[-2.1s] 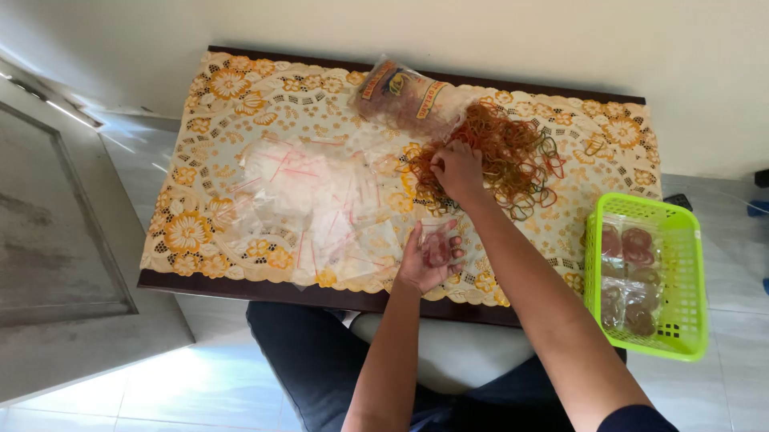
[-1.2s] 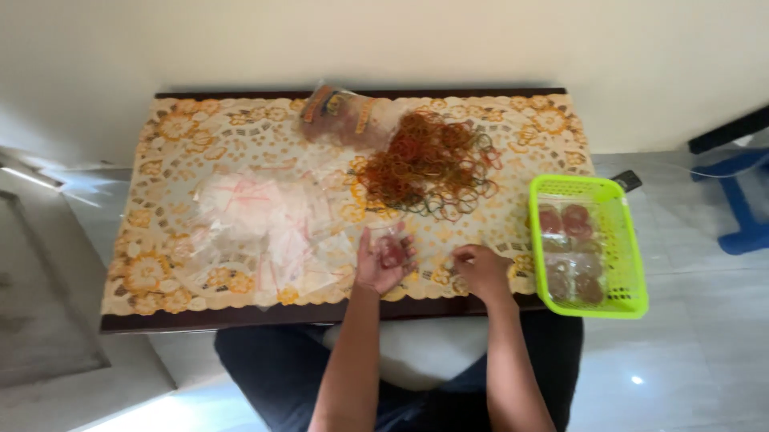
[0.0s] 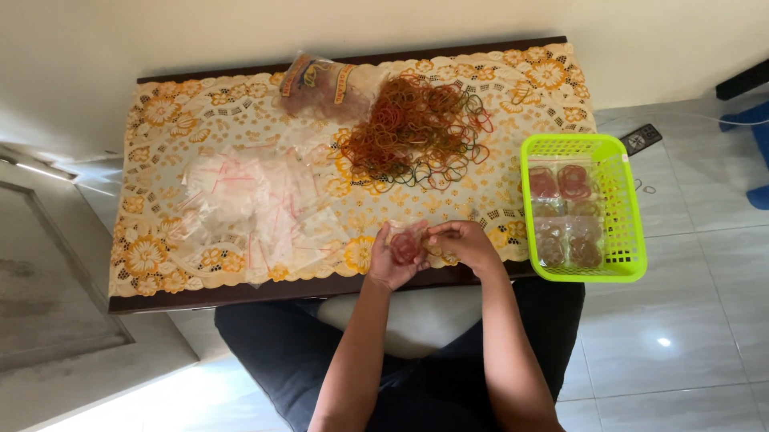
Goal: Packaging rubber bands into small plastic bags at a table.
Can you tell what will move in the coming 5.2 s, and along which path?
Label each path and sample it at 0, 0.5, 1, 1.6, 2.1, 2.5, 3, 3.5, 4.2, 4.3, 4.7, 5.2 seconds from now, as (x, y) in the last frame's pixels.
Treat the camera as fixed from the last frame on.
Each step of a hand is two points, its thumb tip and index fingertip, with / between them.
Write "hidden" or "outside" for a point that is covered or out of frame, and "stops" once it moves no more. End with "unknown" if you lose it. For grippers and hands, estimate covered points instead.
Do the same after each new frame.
small clear bag of red rubber bands: (405, 245) (406, 247) (403, 246) (400, 246) (399, 247) (401, 247) (409, 258) (412, 257) (410, 258) (410, 260) (408, 264) (408, 255)
left hand: (384, 224)/(424, 223) (385, 222)/(427, 227) (386, 221)/(426, 228) (376, 221)/(420, 226) (376, 223)/(420, 227) (378, 221)/(421, 226) (403, 231)/(431, 243) (410, 230)/(428, 248) (411, 228)/(431, 238) (411, 229)/(430, 237) (410, 230)/(424, 249) (399, 223)/(428, 237)
right hand: (427, 242)/(428, 232) (431, 235)/(432, 227) (444, 229)/(445, 216) (444, 244)/(438, 257) (428, 262)/(428, 267) (452, 237)/(452, 238) (424, 239)/(423, 237) (423, 248)/(420, 254) (413, 246)/(421, 259) (411, 247)/(419, 262) (393, 232)/(414, 269) (435, 224)/(420, 222)

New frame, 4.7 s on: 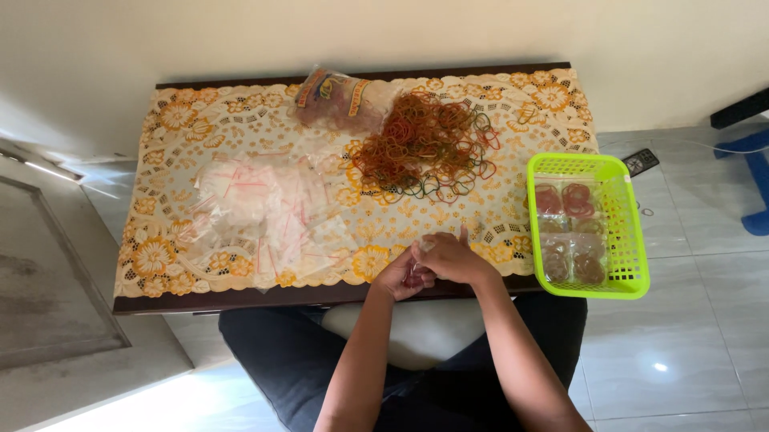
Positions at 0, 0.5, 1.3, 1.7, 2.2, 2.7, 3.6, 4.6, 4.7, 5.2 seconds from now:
small clear bag of red rubber bands: (418, 272) (417, 265) (419, 270) (417, 270) (414, 277) (431, 269) (431, 266) (445, 272) stops
left hand: (419, 240)/(432, 259) (409, 232)/(437, 247) (413, 237)/(435, 247) (414, 238)/(438, 248) (413, 232)/(438, 252) (438, 255)/(442, 249) (430, 255)/(431, 254) (440, 253)/(438, 244) (442, 254)/(441, 250) (443, 256)/(441, 252)
right hand: (407, 240)/(425, 277) (448, 233)/(432, 232) (432, 242)/(427, 254) (426, 247)/(419, 262) (412, 264)/(420, 273) (442, 248)/(443, 251) (455, 253)/(457, 247) (457, 250)/(458, 244) (455, 251)/(458, 244) (451, 256)/(455, 244)

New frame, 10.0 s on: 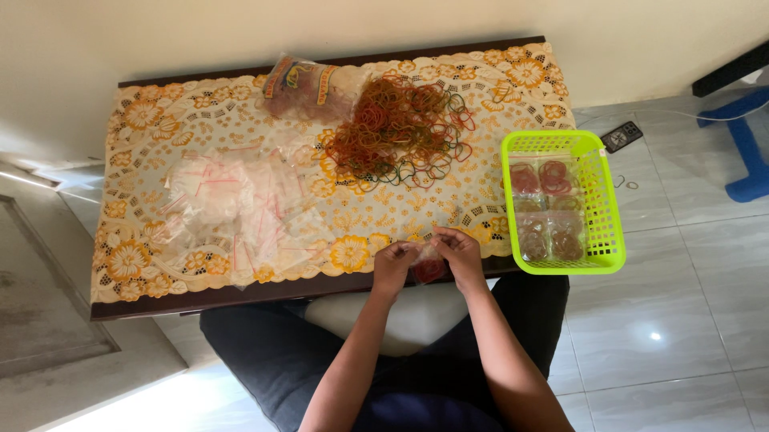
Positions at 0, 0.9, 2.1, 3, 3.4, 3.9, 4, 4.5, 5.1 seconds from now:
small clear bag of red rubber bands: (428, 263) (428, 260) (426, 260) (426, 261) (437, 251) (549, 220) (542, 217) stops
left hand: (420, 245)/(419, 244) (425, 253)/(422, 246) (424, 252)/(423, 251) (426, 254)/(424, 254) (432, 243)/(428, 242) (526, 240)/(530, 222) (527, 234)/(535, 214) (523, 237)/(523, 216) (523, 237)/(534, 207)
right hand: (431, 243)/(434, 230) (439, 235)/(432, 246) (437, 236)/(433, 243) (439, 235)/(433, 243) (441, 242)/(441, 240) (554, 219)/(553, 213) (550, 221)/(552, 208) (534, 224)/(540, 207) (528, 231)/(533, 209)

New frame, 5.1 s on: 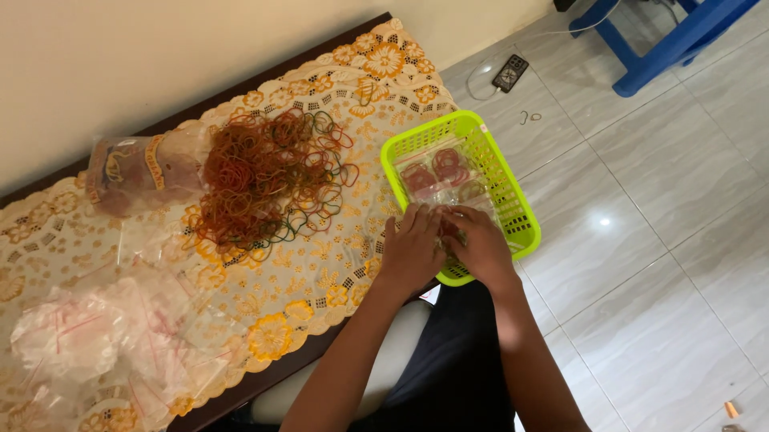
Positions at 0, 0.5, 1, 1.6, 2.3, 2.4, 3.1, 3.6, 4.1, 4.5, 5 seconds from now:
small clear bag of red rubber bands: (447, 230) (444, 235) (444, 232) (440, 227) (413, 220) (432, 228) stops
empty small clear zip bag: hidden hidden hidden hidden hidden hidden (182, 339) (169, 340) (207, 312) (277, 300) (298, 295)
left hand: (439, 251)/(439, 214) (440, 249)/(437, 217) (439, 250)/(434, 219) (437, 249)/(433, 222) (312, 290)/(289, 261) (245, 314)/(219, 296) (158, 369)/(121, 373) (157, 366)/(131, 367) (158, 369)/(131, 369) (185, 359)/(157, 355) (309, 312)/(297, 296)
right hand: (444, 239)/(441, 213) (452, 240)/(437, 225) (457, 237)/(443, 225) (451, 237)/(442, 224) (410, 215)/(409, 205) (351, 244)/(345, 228) (175, 346)/(180, 328) (170, 339)/(173, 334) (196, 290)/(198, 285) (279, 288)/(282, 277) (303, 294)/(306, 291)

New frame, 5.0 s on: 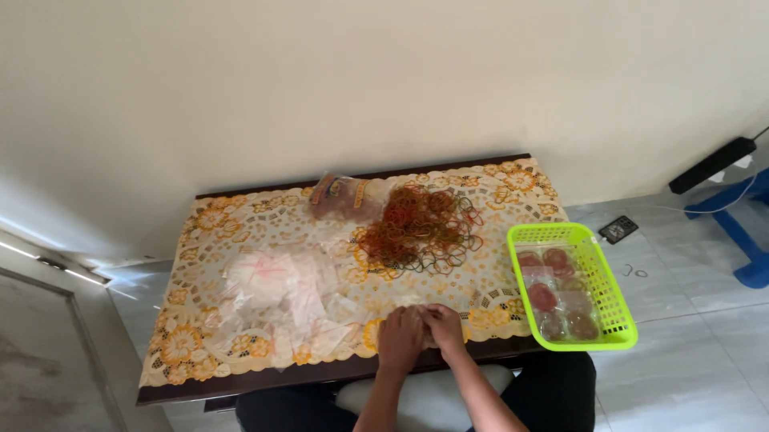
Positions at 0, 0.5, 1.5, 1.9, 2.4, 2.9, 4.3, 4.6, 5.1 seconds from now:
empty small clear zip bag: (415, 307) (404, 302) (402, 305) (406, 308) (412, 310) (411, 320) (419, 323) (417, 330) (415, 336)
left hand: (420, 322)/(414, 307) (411, 316)/(407, 312) (408, 314)/(407, 315) (408, 315)/(407, 316) (411, 315)/(409, 319) (407, 320)/(403, 326) (407, 317)/(404, 326) (407, 337)/(400, 340) (424, 344)/(401, 331)
right hand: (419, 307)/(419, 309) (411, 309)/(405, 306) (409, 322)/(409, 310) (413, 319)/(410, 309) (425, 315)/(420, 307) (421, 318)/(416, 311) (425, 304)/(421, 303) (425, 322)/(426, 312) (424, 324)/(424, 322)

